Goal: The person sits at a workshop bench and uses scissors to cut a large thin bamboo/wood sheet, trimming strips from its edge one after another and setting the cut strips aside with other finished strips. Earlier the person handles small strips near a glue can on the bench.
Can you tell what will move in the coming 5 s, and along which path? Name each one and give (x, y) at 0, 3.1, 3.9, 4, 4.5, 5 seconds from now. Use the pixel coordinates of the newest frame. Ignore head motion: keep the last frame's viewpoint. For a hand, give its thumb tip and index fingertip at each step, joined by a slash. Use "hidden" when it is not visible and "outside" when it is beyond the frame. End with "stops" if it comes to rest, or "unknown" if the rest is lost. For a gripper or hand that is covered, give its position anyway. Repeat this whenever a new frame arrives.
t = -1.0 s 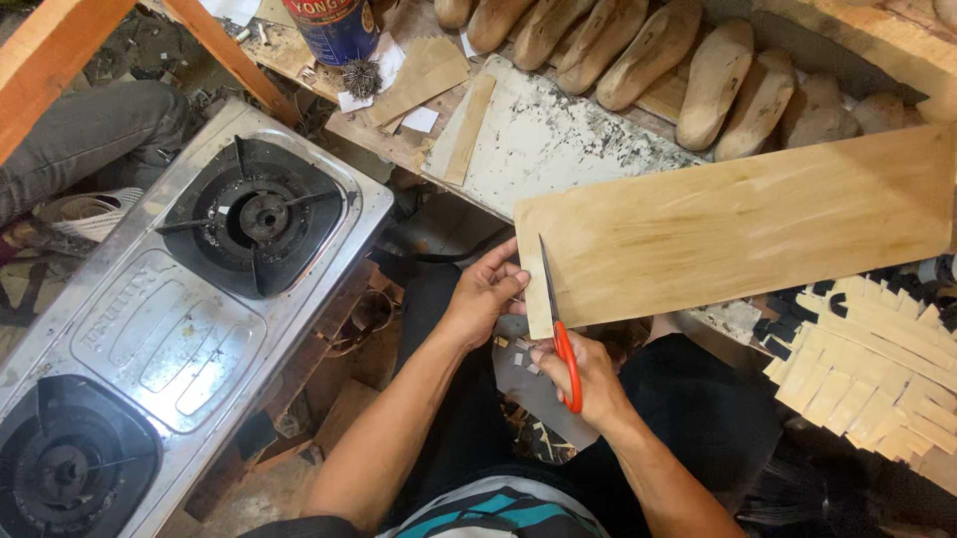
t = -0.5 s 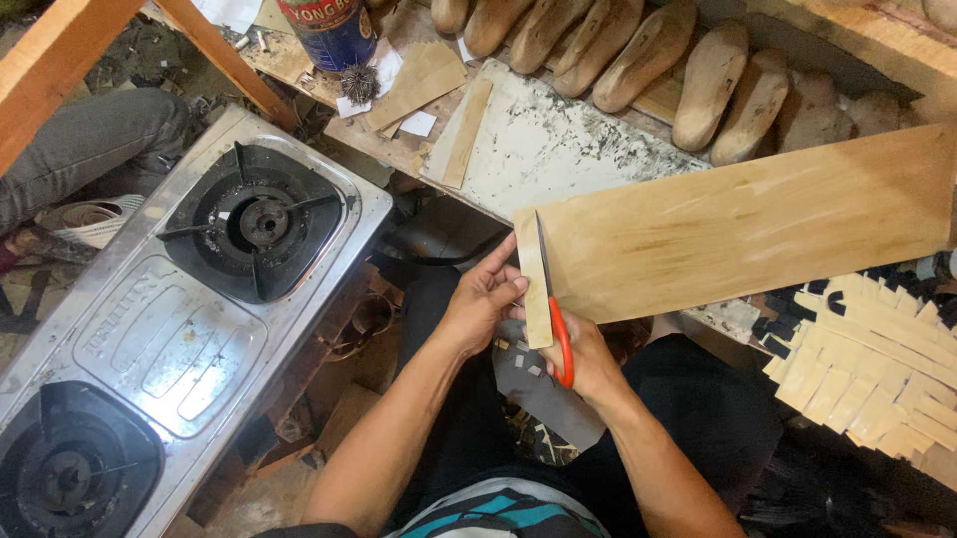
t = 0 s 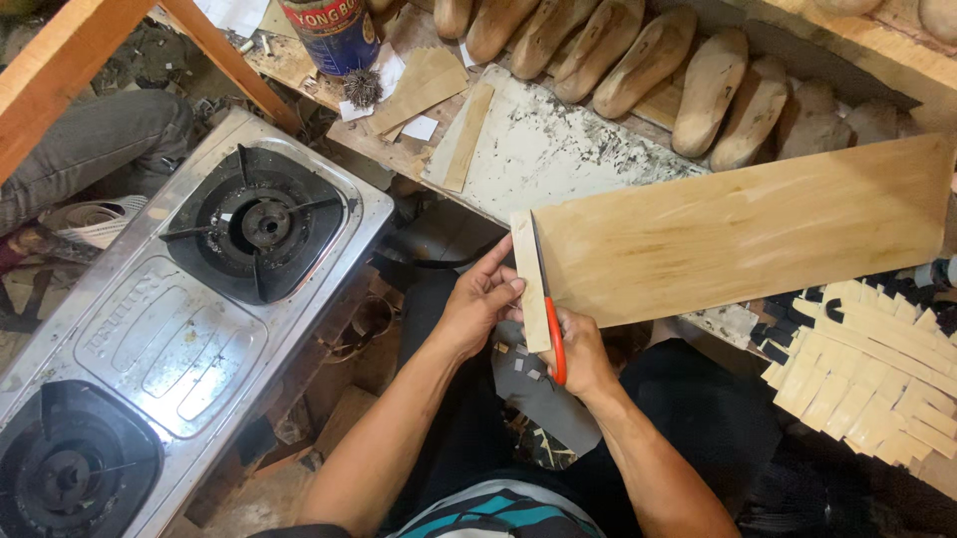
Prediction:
orange-handled scissors: (550, 308) (558, 429) (556, 434) (561, 436) (551, 367) (538, 356)
large thin tan sheet: (740, 236) (727, 247) (688, 195) (683, 190) (692, 188) (691, 192)
narrow tan strip: (529, 282) (460, 137) stops
right hand: (527, 333)/(523, 316) (545, 452)/(552, 442) (543, 462)/(557, 464) (542, 459)/(554, 456) (535, 400)/(543, 383) (522, 387)/(530, 375)

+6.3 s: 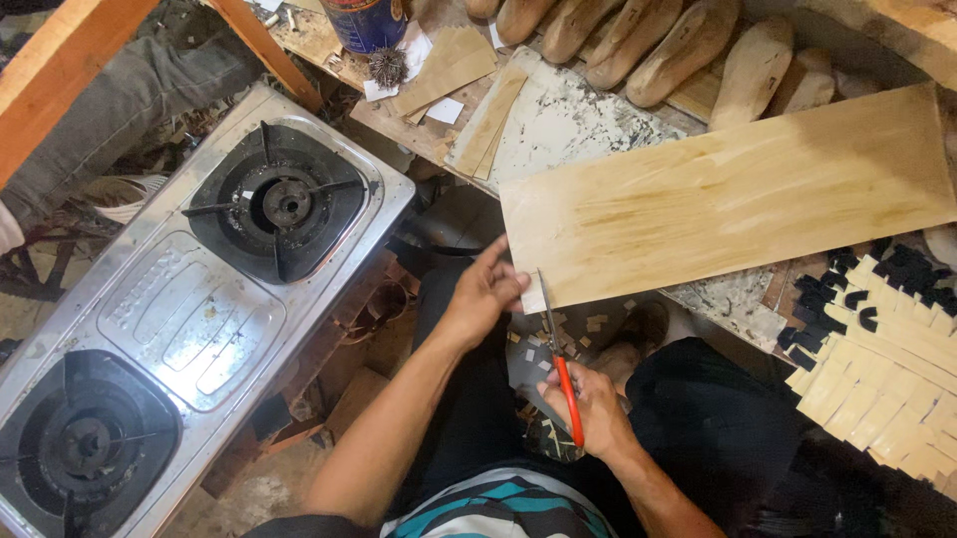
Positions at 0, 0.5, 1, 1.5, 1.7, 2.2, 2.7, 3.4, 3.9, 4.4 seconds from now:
orange-handled scissors: (558, 357) (552, 342) (551, 348) (552, 355) (556, 334) (548, 327) (546, 300) (551, 297) (566, 367) (576, 427)
large thin tan sheet: (727, 199) (732, 215) (730, 215) (725, 223) (738, 247) stops
narrow tan strip: hidden hidden hidden hidden hidden (528, 281) (528, 280) (506, 250) (510, 136) (508, 139)
left hand: (527, 283)/(521, 241) (524, 282)/(515, 238) (524, 286)/(516, 245) (512, 261)/(510, 237) (522, 274)/(521, 250) (522, 277)/(521, 249) (522, 262)/(515, 219) (501, 227)/(495, 204) (493, 83)/(485, 67) (534, 324)/(531, 292)
right hand: (544, 389)/(551, 383) (532, 371)/(536, 365) (532, 377)/(541, 373) (541, 387)/(538, 384) (540, 366)/(539, 363) (526, 354)/(525, 347) (523, 327)/(515, 308) (528, 324)/(529, 322) (543, 396)/(547, 394) (561, 457)/(563, 445)

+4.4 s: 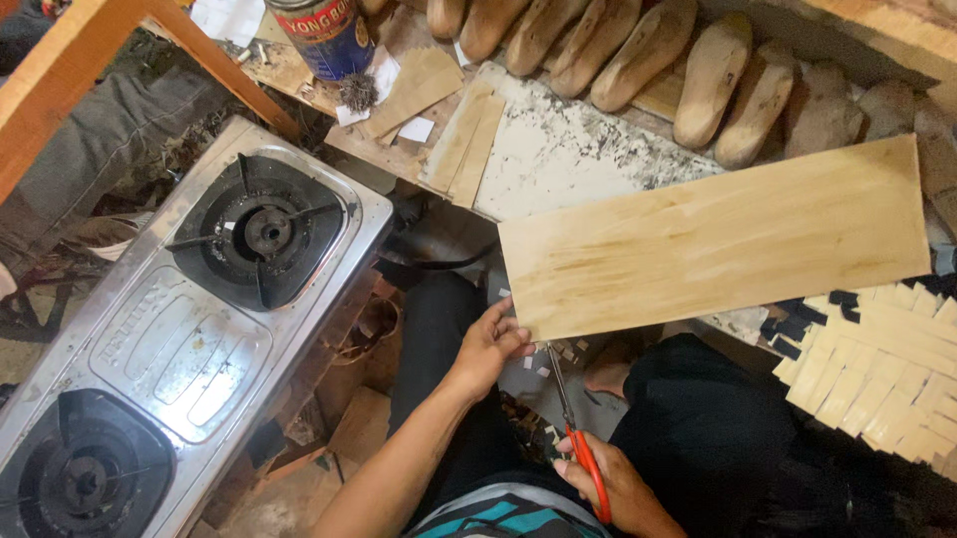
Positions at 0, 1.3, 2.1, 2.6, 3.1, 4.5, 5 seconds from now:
orange-handled scissors: (573, 432) (556, 395) (550, 374) (550, 374) (557, 373) (542, 322) (541, 313)
large thin tan sheet: (715, 239) (716, 243) (706, 245) (704, 243) (704, 251) (714, 259) (714, 254)
left hand: (523, 331)/(518, 299) (528, 336)/(527, 306) (519, 316)/(508, 275) (517, 315)/(509, 277) (509, 296)/(506, 270) (516, 313)/(506, 269) (514, 303)/(506, 261)
right hand: (559, 463)/(561, 451) (538, 425)/(546, 424) (530, 402)/(534, 399) (534, 405)/(543, 403) (553, 412)/(545, 410) (524, 345)/(516, 347) (523, 340)/(513, 331)

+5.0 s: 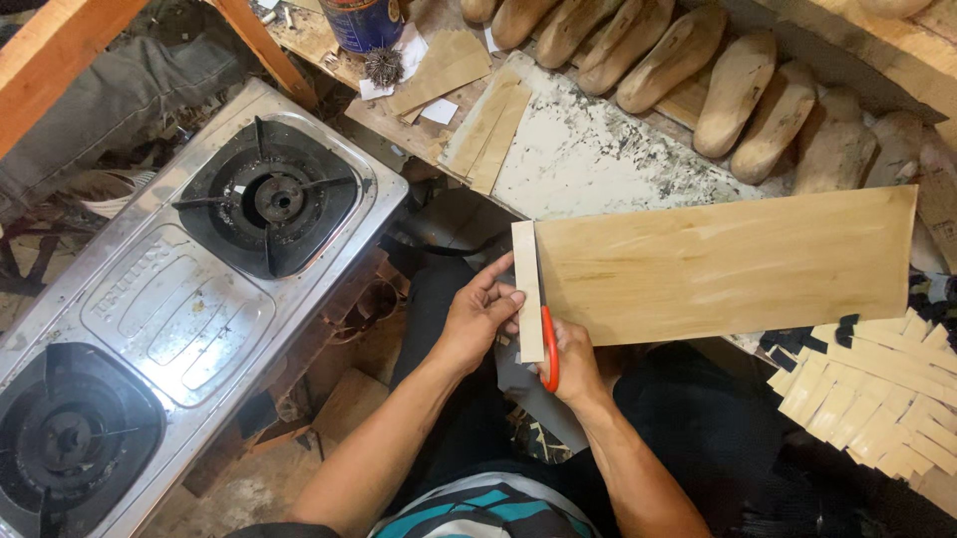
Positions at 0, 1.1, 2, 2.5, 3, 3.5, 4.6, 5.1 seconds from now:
orange-handled scissors: (546, 311) (553, 325) (552, 405) (554, 402) (552, 401) (553, 401) (554, 375) (547, 387)
large thin tan sheet: (722, 267) (727, 268) (716, 275) (715, 275) (714, 279) (713, 277) (710, 280) (694, 274)
narrow tan strip: (528, 291) (485, 133) stops
left hand: (521, 298)/(515, 257) (525, 299)/(518, 270) (533, 338)/(539, 315) (535, 342)/(540, 316) (534, 342)/(539, 317) (531, 324)/(525, 283) (522, 297)/(524, 268) (509, 288)/(508, 261)
right hand: (526, 336)/(516, 326) (529, 357)/(530, 353) (532, 436)/(538, 423) (535, 433)/(541, 419) (533, 430)/(538, 425) (534, 426)/(537, 429) (540, 410)/(533, 406) (542, 427)/(533, 425)

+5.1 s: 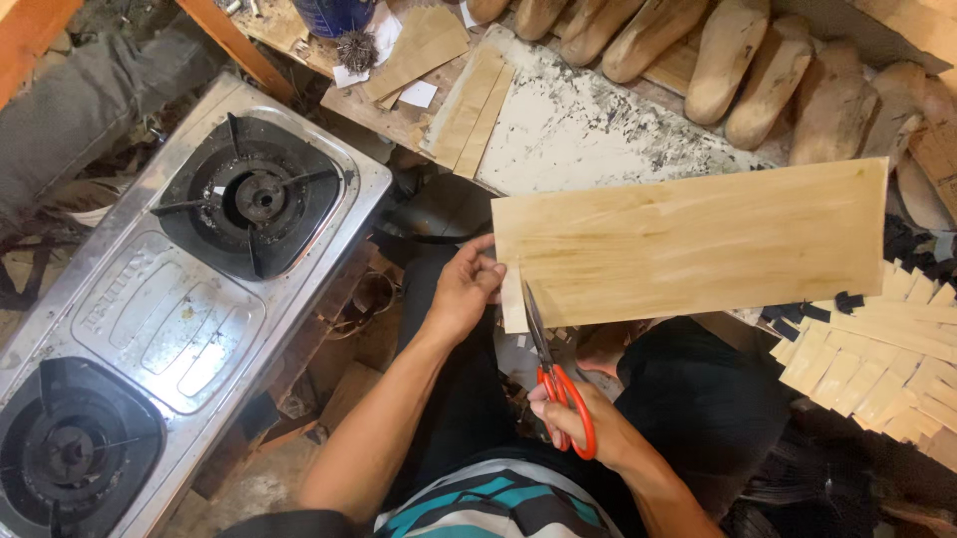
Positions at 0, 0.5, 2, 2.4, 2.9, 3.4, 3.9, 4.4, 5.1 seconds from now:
orange-handled scissors: (547, 368) (538, 334) (564, 330) (552, 347) (540, 315) (539, 308) (557, 297) (572, 347) (611, 380)
large thin tan sheet: (691, 244) (693, 253) (719, 251) (692, 237) (704, 245) stops
narrow tan strip: hidden (514, 297) (538, 289) (512, 274) (522, 300) (522, 294) (474, 217) (459, 112) (464, 112)
left hand: (503, 270)/(501, 242) (505, 294)/(505, 265) (525, 260)/(513, 216) (501, 233)/(493, 203) (506, 260)/(499, 230) (506, 255)/(499, 225) (471, 174)/(465, 156) (449, 34)/(439, 18) (535, 325)/(536, 283)
right hand: (543, 408)/(535, 406) (519, 371)/(520, 371) (544, 365)/(552, 376) (547, 388)/(537, 382) (518, 347)/(519, 347) (520, 340)/(515, 326) (534, 327)/(537, 326) (549, 379)/(554, 375) (579, 402)/(582, 395)

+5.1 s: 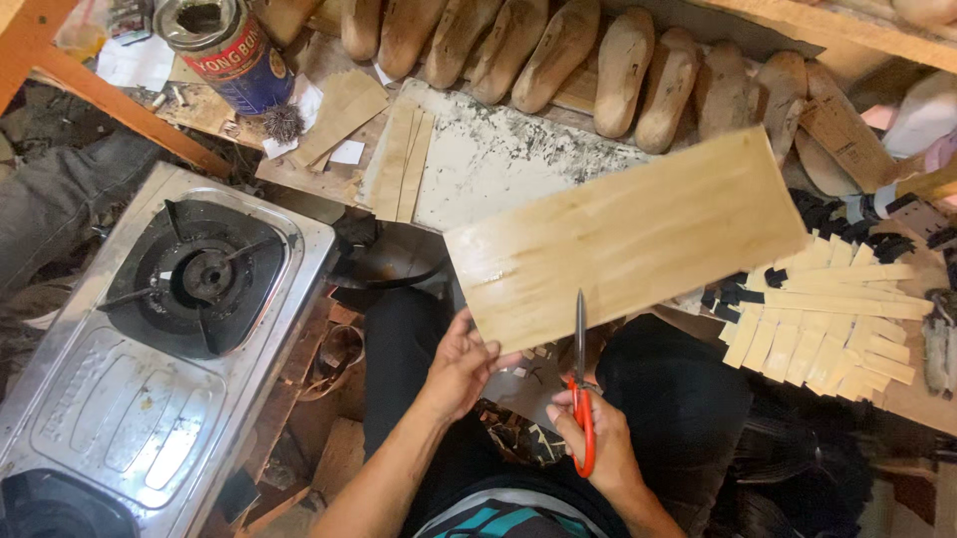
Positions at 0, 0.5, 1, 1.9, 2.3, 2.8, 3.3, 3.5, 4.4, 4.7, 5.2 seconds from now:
orange-handled scissors: (580, 386) (570, 389) (605, 338) (604, 332) (594, 348) (526, 379) (521, 374) (521, 374) (521, 378) (524, 380) (520, 361)
large thin tan sheet: (628, 241) (610, 199) (607, 198) (603, 198) (606, 198) (607, 203) (613, 213) (615, 216) (619, 222) (624, 225) (633, 236)
left hand: (496, 345)/(491, 305) (486, 308)/(461, 266) (513, 285)/(496, 243) (492, 289)/(475, 253) (476, 318)/(461, 282) (479, 318)/(466, 279) (480, 322)/(466, 286) (480, 325)/(467, 289) (483, 329)/(470, 291) (484, 326)/(472, 288) (488, 320)/(475, 279)
right hand: (553, 413)/(556, 405) (550, 420)/(554, 410) (585, 368)/(596, 364) (589, 362)/(603, 360) (570, 378)/(575, 374) (515, 416)/(524, 404) (510, 408)/(516, 403) (509, 411)/(514, 405) (509, 412)/(514, 411) (511, 413)/(518, 414) (505, 395)/(511, 393)

